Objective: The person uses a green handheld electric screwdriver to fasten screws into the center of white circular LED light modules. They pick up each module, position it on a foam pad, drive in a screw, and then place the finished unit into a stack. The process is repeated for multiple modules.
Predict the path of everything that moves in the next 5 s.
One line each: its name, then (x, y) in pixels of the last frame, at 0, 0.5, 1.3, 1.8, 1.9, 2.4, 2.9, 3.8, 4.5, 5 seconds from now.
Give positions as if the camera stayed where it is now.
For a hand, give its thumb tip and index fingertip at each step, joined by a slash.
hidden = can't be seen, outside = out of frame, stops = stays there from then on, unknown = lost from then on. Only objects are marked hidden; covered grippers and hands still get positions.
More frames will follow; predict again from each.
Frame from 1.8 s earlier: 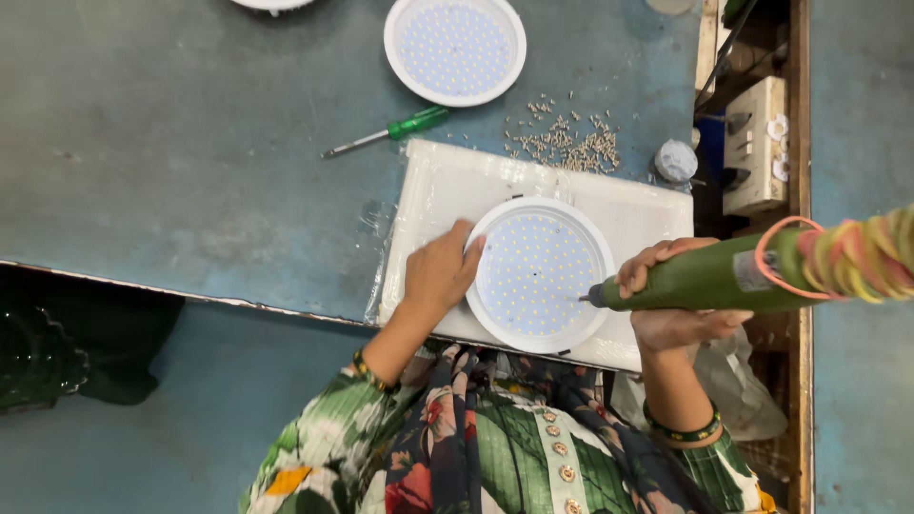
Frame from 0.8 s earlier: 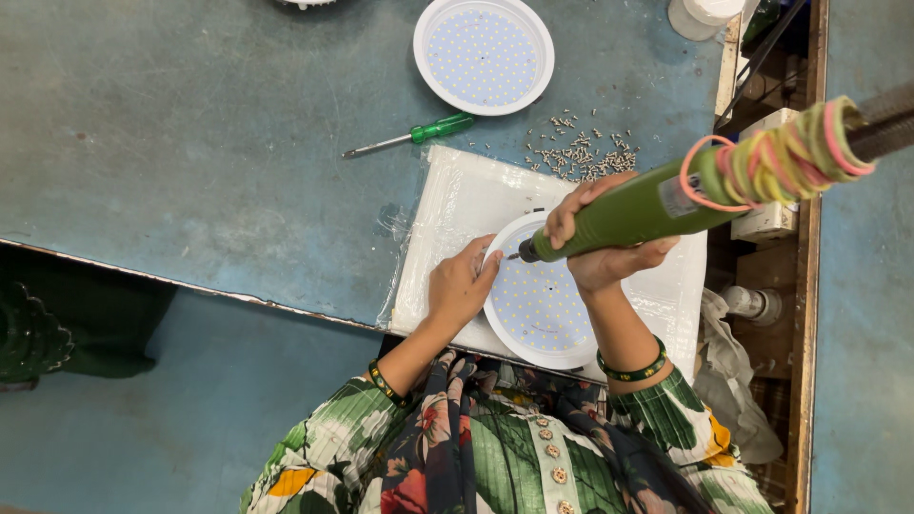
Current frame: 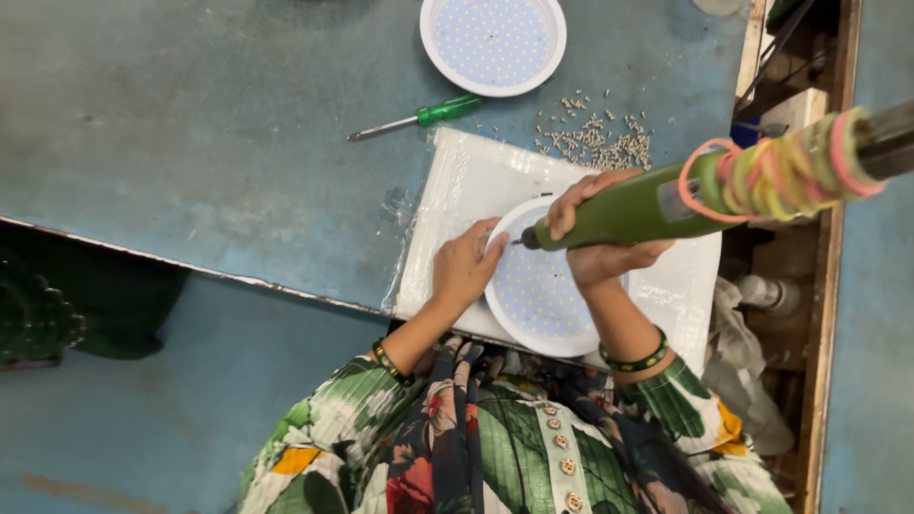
green electric screwdriver: (650, 206) (731, 339) (626, 338) (645, 343) (697, 342) outside (849, 290) outside stops
white round LED module: (554, 276) (562, 275) (550, 273) (551, 279) (550, 283) (513, 70) outside stops
white round LED module: outside outside outside outside outside outside outside (460, 158) (539, 245) (536, 245)
left hand: (505, 237)/(499, 223) (506, 238)/(503, 218) (499, 237)/(497, 206) (501, 243)/(500, 210) (498, 249)/(495, 223) (449, 61)/(443, 49) outside (418, 240)/(439, 226) (543, 295)/(550, 236) (543, 299)/(553, 241)
right hand: (666, 260)/(596, 192) (734, 381)/(648, 290) (667, 389)/(591, 297) (686, 372)/(602, 293) (737, 367)/(628, 290) (842, 291)/(832, 279) (778, 289)/(787, 274) (631, 262)/(662, 230) (585, 274)/(592, 262) (586, 273)/(594, 261)

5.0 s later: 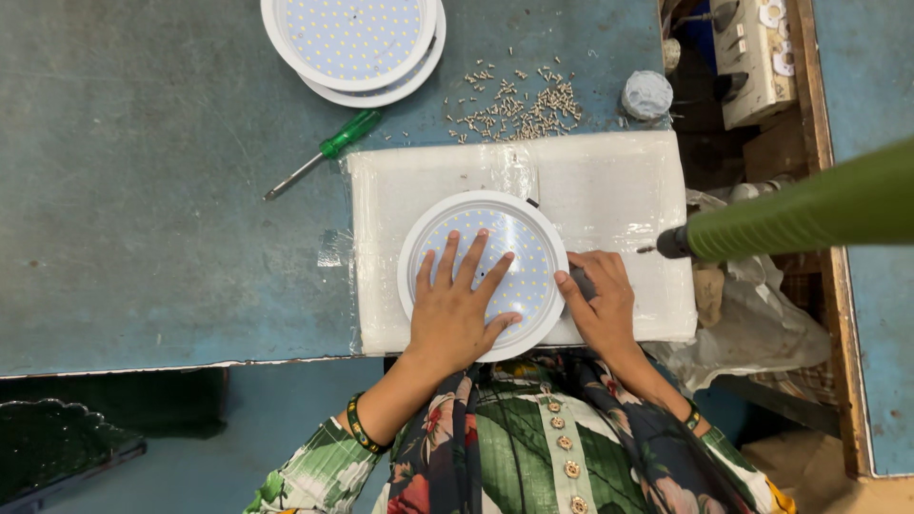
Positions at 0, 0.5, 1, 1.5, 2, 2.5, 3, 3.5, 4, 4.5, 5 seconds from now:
white round LED module: (483, 274) (484, 275) (482, 277) (448, 258) (436, 258) (488, 273) stops
left hand: (518, 317)/(509, 255) (520, 320)/(504, 253) (499, 330)/(516, 270) (444, 282)/(453, 226) (425, 276)/(437, 222) (514, 330)/(521, 262) (521, 321)/(511, 253) (522, 318)/(509, 251) (511, 264)/(505, 210) (541, 125)/(563, 116) (502, 185)/(504, 180)
right hand: (557, 275)/(564, 258) (556, 277)/(563, 259) (557, 278)/(561, 259) (570, 280)/(515, 229) (524, 272)/(480, 238) (587, 267)/(553, 269) (574, 266)/(550, 263) (573, 264)/(549, 261) (588, 270)/(570, 259) (602, 276)/(594, 255) (801, 227)/(785, 215)

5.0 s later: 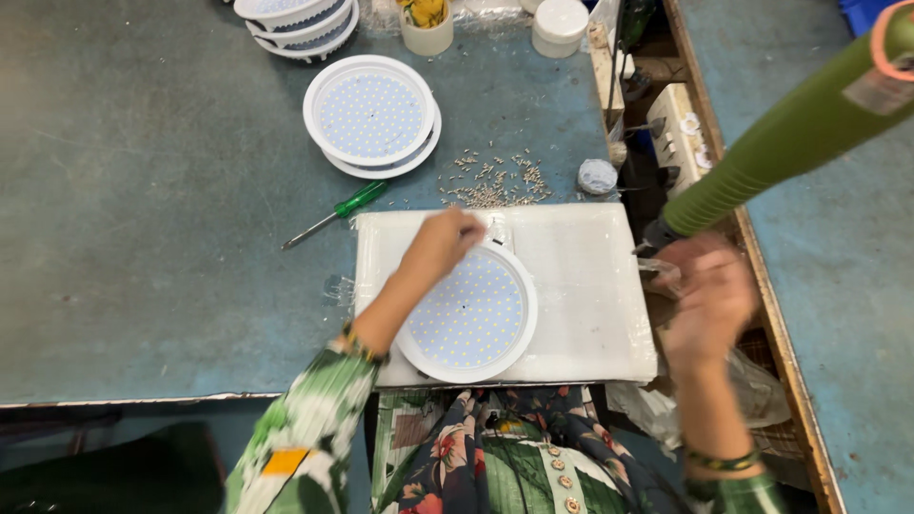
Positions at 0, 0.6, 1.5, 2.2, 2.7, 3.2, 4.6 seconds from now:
green electric screwdriver: (785, 140) (766, 190) (700, 226) (660, 227) (639, 239) (604, 233) (603, 229)
small metal screw: hidden hidden hidden (491, 304) (494, 302) (503, 289) hidden
left hand: (477, 236)/(478, 233) (399, 260)/(404, 250) (484, 300)/(487, 289) (495, 311)/(486, 276) (496, 307)/(489, 268) (508, 295)/(505, 248) (428, 272)/(432, 259)
right hand: (709, 260)/(697, 252) (866, 144)/(792, 117) (777, 267)/(637, 228) (725, 266)/(601, 223) (690, 277)/(586, 232) (630, 272)/(566, 221) (647, 270)/(557, 228)

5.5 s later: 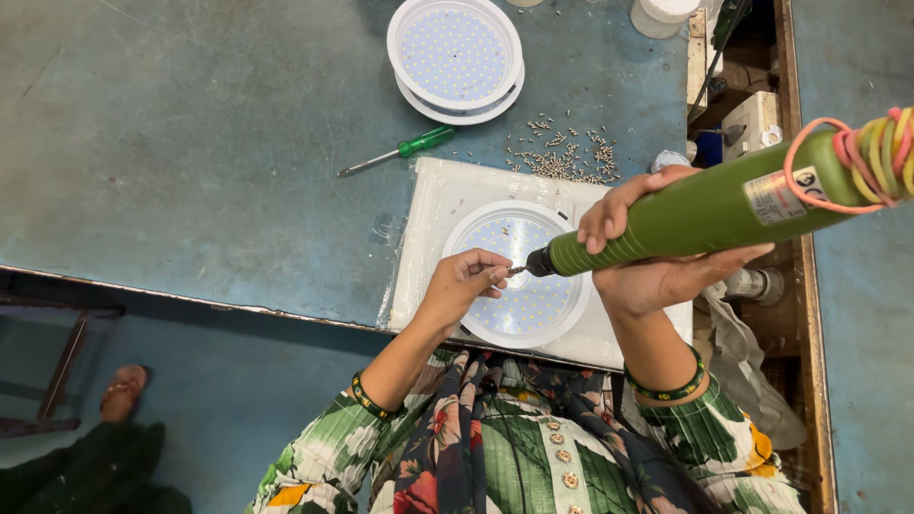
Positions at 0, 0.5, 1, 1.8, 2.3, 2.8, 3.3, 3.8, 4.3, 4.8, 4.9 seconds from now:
green electric screwdriver: (707, 210) (702, 212) (700, 218) (695, 222) (592, 242) (556, 238) (512, 233) (496, 248) (555, 228) (717, 203) (720, 203)
small metal screw: (510, 271) (512, 270) (513, 271) (508, 277) (456, 284) (436, 281) hidden hidden hidden hidden hidden
left hand: (503, 271)/(508, 267) (503, 272)/(509, 268) (505, 273)/(514, 268) (469, 255)/(467, 224) (459, 263)/(446, 250) (461, 266)/(448, 253) (461, 269)/(449, 251) (460, 268)/(449, 254) (461, 269)/(446, 254) (500, 234)/(505, 231) (500, 235)/(505, 231)
right hand: (784, 256)/(649, 202) (787, 261)/(652, 203) (779, 265)/(648, 207) (770, 272)/(644, 215) (637, 279)/(555, 227) (599, 277)/(531, 218) (548, 265)/(484, 220) (542, 276)/(470, 236) (605, 252)/(521, 215) (777, 247)/(669, 201) (779, 247)/(669, 199)

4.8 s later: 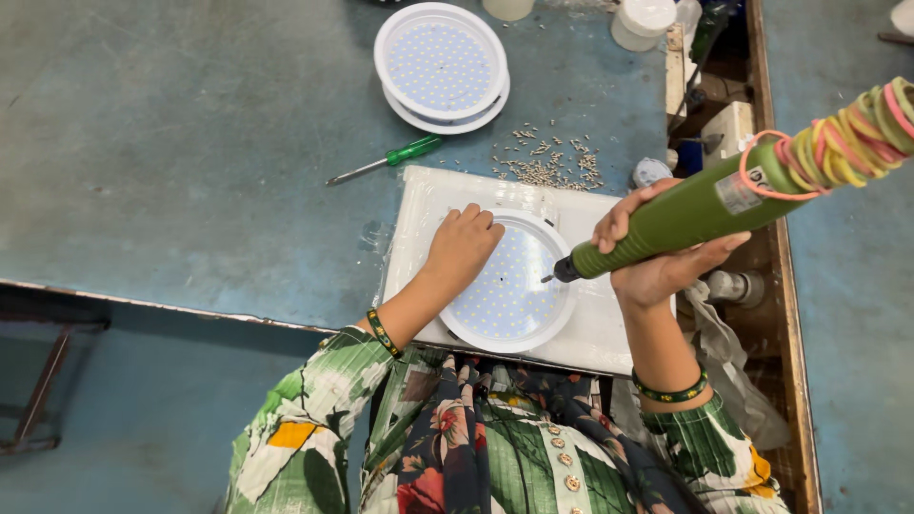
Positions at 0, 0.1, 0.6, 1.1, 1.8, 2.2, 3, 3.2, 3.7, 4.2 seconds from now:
green electric screwdriver: (693, 207) (695, 207) (685, 206) (712, 236) (740, 251) (731, 254) (719, 261) (710, 267) (717, 270) (673, 281)
small metal screw: hidden hidden hidden hidden (535, 286) (532, 287) (529, 290) (525, 296) (526, 298) (519, 308)
left hand: (487, 240)/(492, 238) (487, 241)/(492, 238) (478, 234)/(493, 222) (494, 236)/(498, 222) (523, 286)/(531, 284) (523, 284)/(530, 283) (521, 297)/(525, 291) (521, 301)/(522, 292) (517, 302)/(517, 273) (513, 312)/(520, 274)
right hand: (749, 249)/(647, 206) (751, 248)/(648, 203) (741, 242)/(637, 203) (770, 278)/(664, 232) (819, 305)/(688, 237) (811, 305)/(682, 240) (786, 318)/(671, 246) (778, 319)/(659, 249) (792, 323)/(668, 253) (729, 326)/(629, 264)

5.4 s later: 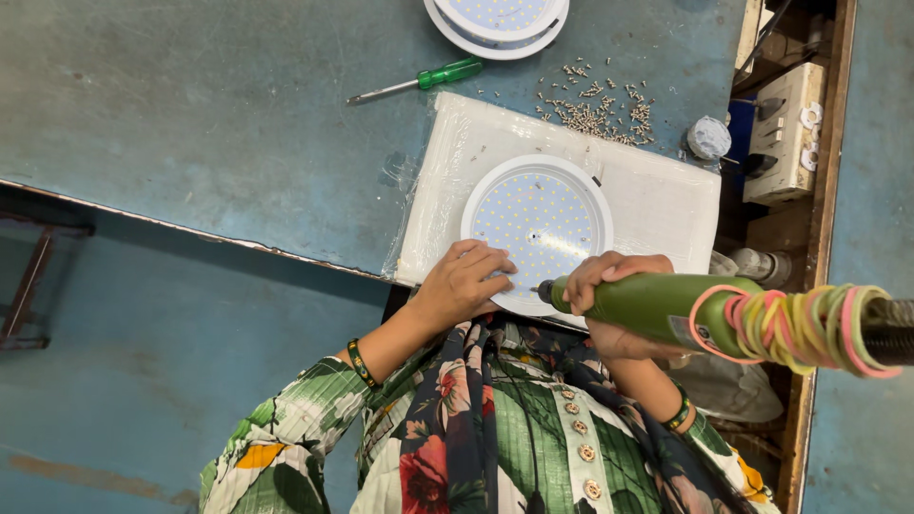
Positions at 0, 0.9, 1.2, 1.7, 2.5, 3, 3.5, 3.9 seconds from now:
green electric screwdriver: (660, 306) (791, 279) (785, 269) (839, 227) (801, 219) (676, 126) (644, 99) (606, 97)
small metal screw: hidden hidden hidden (570, 239) (560, 230) (541, 189) hidden hidden
left hand: (502, 302)/(503, 288) (529, 187)/(532, 184) (538, 183)/(536, 179) (557, 237)/(566, 234) (555, 232)/(560, 225) (537, 191)/(551, 153) (523, 185)/(521, 154) (512, 177)/(512, 171)
right hand: (697, 360)/(619, 274) (846, 339)/(737, 259) (846, 331)/(739, 250) outside/(775, 204) (859, 284)/(741, 194) (722, 165)/(642, 108) (698, 122)/(609, 90) (668, 113)/(572, 92)

